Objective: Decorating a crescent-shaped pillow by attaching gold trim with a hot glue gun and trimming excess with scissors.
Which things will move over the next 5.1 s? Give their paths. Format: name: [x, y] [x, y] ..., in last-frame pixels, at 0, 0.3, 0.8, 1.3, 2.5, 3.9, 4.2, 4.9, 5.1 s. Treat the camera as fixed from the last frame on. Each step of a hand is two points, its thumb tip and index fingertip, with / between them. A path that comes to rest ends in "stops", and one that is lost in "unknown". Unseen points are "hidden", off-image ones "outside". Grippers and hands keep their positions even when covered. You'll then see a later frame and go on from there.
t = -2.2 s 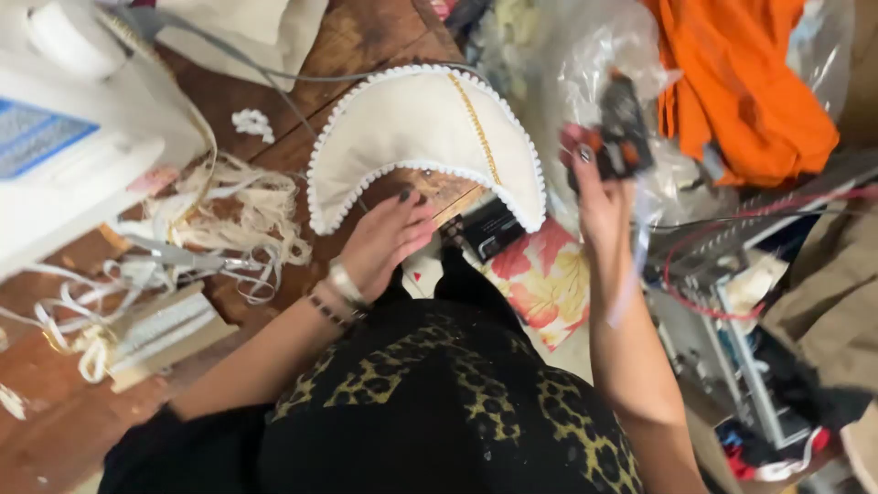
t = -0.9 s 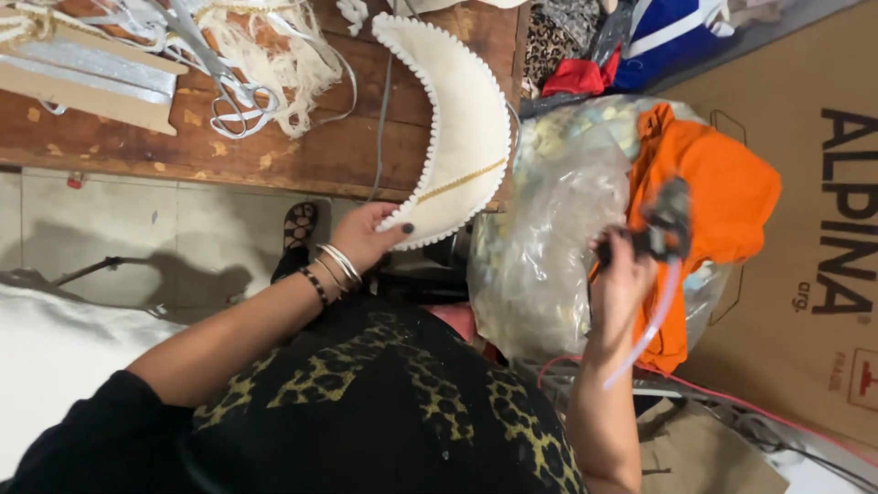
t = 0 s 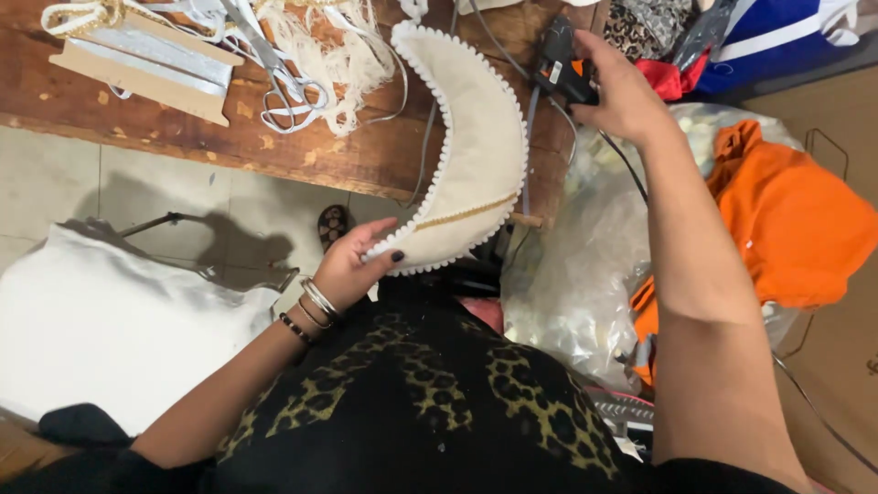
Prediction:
gold and white trim strip: [93, 16] hidden hidden hidden hidden hidden [65, 8] [348, 138] [406, 148]
left hand: [397, 255]/[396, 220] [383, 273]/[382, 224] [283, 286]/[296, 267] [402, 303]/[411, 289] [99, 124]/[121, 128] [123, 6]/[124, 10] [54, 44]/[66, 26] [293, 136]/[312, 120] [342, 148]/[357, 144]
right hand: [575, 113]/[578, 32] [584, 119]/[592, 43] [619, 229]/[583, 247] [430, 311]/[437, 323] [416, 270]/[436, 215] [276, 244]/[274, 224] [217, 207]/[220, 168] [407, 165]/[406, 148] [474, 166]/[479, 151]

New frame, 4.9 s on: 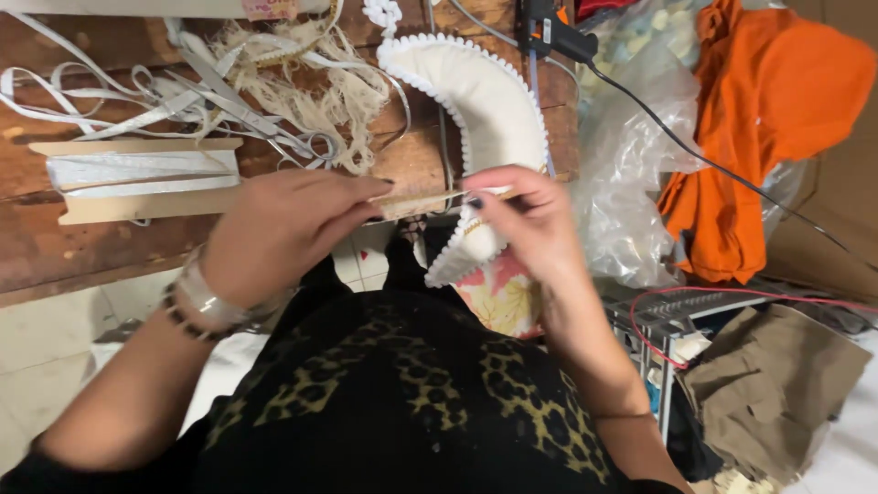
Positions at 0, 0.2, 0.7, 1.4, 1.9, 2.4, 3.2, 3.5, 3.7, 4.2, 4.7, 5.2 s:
gold and white trim strip: [425, 198] [470, 180] [495, 184] [509, 167] [467, 175] [479, 164] [506, 165] [510, 160] [517, 160] [509, 163] stops
left hand: [374, 216]/[384, 193] [410, 202]/[422, 192] [443, 203]/[454, 198] [448, 181]/[458, 173] [464, 121]/[488, 104] [450, 182]/[501, 109] [479, 178]/[480, 165] [487, 191]/[487, 166] [484, 193]/[483, 180] [474, 189]/[473, 177] [467, 189]/[467, 176] [462, 193]/[464, 180]
right hand: [475, 193]/[468, 179] [530, 167]/[526, 149] [538, 170]/[548, 154] [560, 160]/[569, 142] [490, 238]/[479, 225] [477, 182]/[469, 173] [540, 118]/[529, 123] [533, 134]/[542, 114] [552, 129]/[556, 115] [547, 134]/[553, 120] [545, 125]/[551, 112] [548, 121]/[553, 108]

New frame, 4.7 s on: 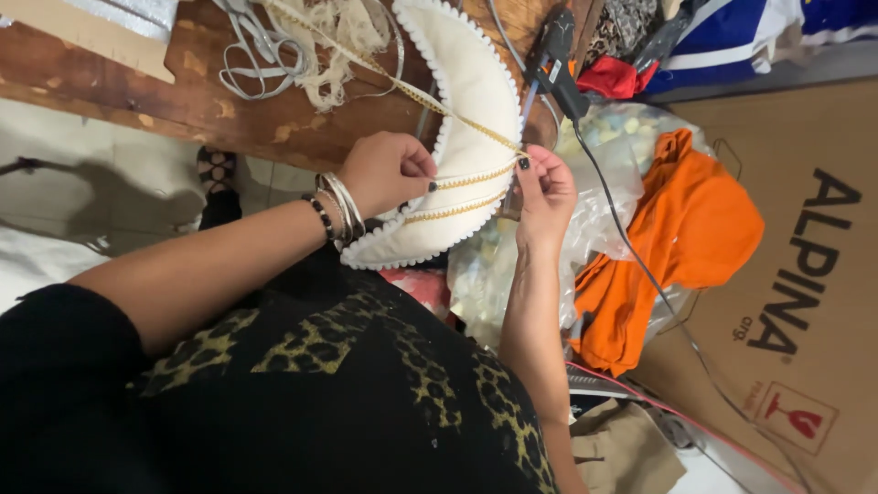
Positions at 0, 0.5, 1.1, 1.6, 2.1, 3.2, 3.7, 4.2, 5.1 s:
gold and white trim strip: [476, 178] [479, 177] [476, 181] [475, 181] [475, 183] [520, 159] [513, 163] [516, 160] [523, 163]
left hand: [430, 186]/[434, 174] [423, 187]/[430, 176] [427, 188]/[428, 175] [427, 190]/[426, 176] [424, 188]/[426, 172] [504, 153]/[496, 161] [506, 170]/[512, 165] [513, 175]/[516, 165] [525, 169]/[530, 158]

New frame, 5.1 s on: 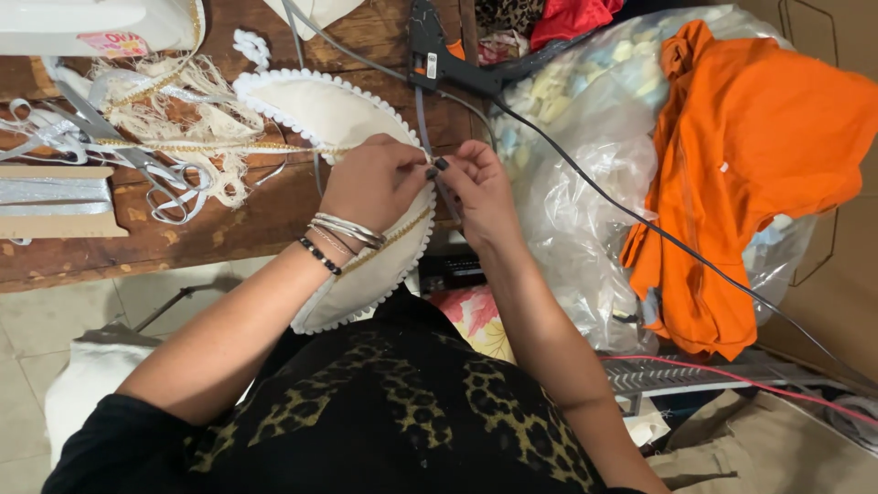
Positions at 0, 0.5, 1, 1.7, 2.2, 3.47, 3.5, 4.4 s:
gold and white trim strip: [425, 167] [389, 192] [131, 289] outside outside outside outside outside
silver metal scissors: [134, 156] [134, 156] [134, 156] [112, 156] [140, 154] outside stops
left hand: [420, 175]/[428, 159] [379, 212]/[391, 192] [110, 309]/[133, 293] outside outside outside outside outside
right hand: [439, 161]/[459, 151] [405, 190]/[437, 181] [171, 293]/[151, 274] [141, 209]/[123, 181] [146, 222]/[155, 179] outside/[18, 347] outside/[14, 347] outside/[26, 337]

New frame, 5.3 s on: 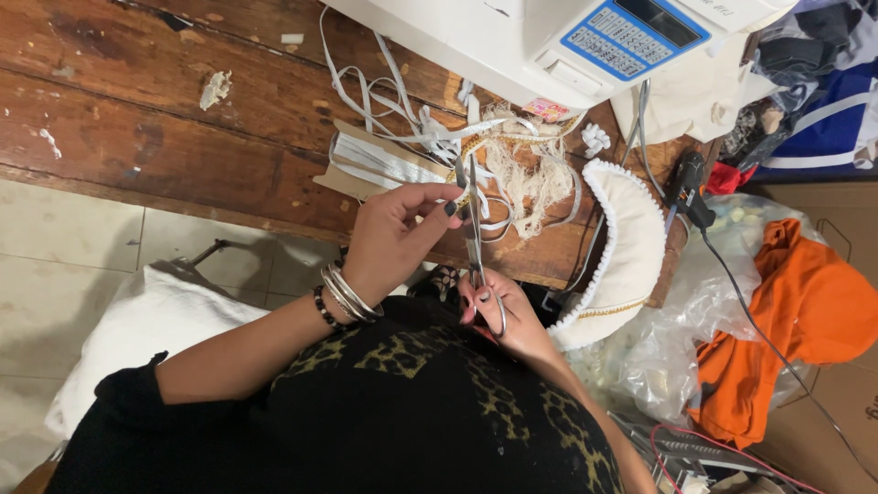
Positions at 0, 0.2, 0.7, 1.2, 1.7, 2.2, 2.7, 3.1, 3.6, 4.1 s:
gold and white trim strip: [461, 199] [461, 198] [463, 197] [455, 203] [442, 199] [475, 266] [616, 323] [649, 300] [634, 285] [634, 283]
silver metal scissors: [476, 250] [476, 249] [478, 248] [478, 253] [471, 251] [478, 202] [510, 178] stops
left hand: [452, 210]/[462, 197] [452, 209]/[463, 195] [453, 207]/[466, 188] [433, 209]/[455, 193] [418, 206]/[444, 191] [453, 261]/[475, 253] [612, 322]/[622, 307] [626, 311]/[624, 305] [604, 297]/[598, 290] [598, 292]/[592, 288]
right hand: [476, 283]/[466, 305] [475, 284]/[467, 305] [475, 282]/[466, 302] [482, 289]/[470, 304] [471, 288]/[475, 305] [499, 235]/[494, 219] [618, 323]/[620, 309] [678, 287]/[680, 281] [665, 273]/[664, 269] [671, 267]/[669, 266]

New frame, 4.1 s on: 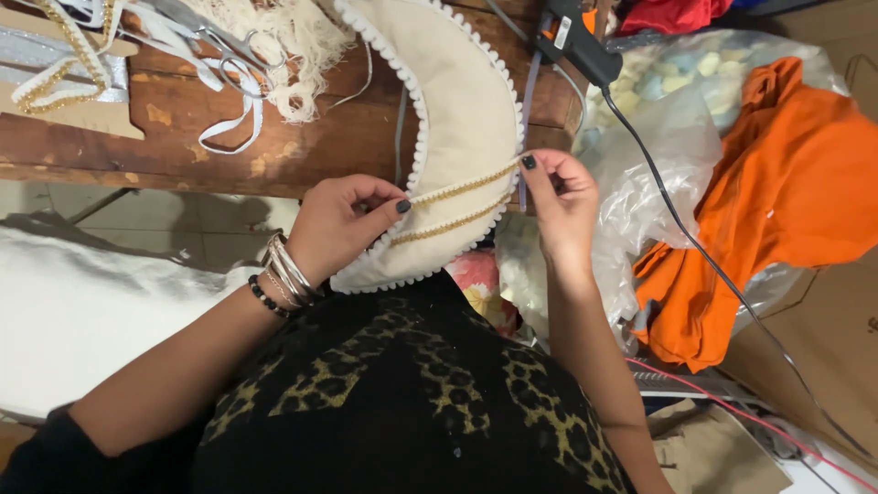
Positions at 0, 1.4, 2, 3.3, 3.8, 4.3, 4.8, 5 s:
gold and white trim strip: [466, 184] [457, 184] [454, 186] [483, 170] stops
left hand: [405, 204]/[404, 197] [395, 211]/[398, 198] [385, 213]/[393, 199] [404, 208]/[404, 193] [395, 208]/[397, 188] [399, 206]/[401, 189] [395, 206]/[399, 187] [401, 210]/[403, 187]
right hand: [524, 153]/[525, 151] [523, 169]/[519, 150] [523, 165]/[519, 146] [556, 130]/[560, 133] stops

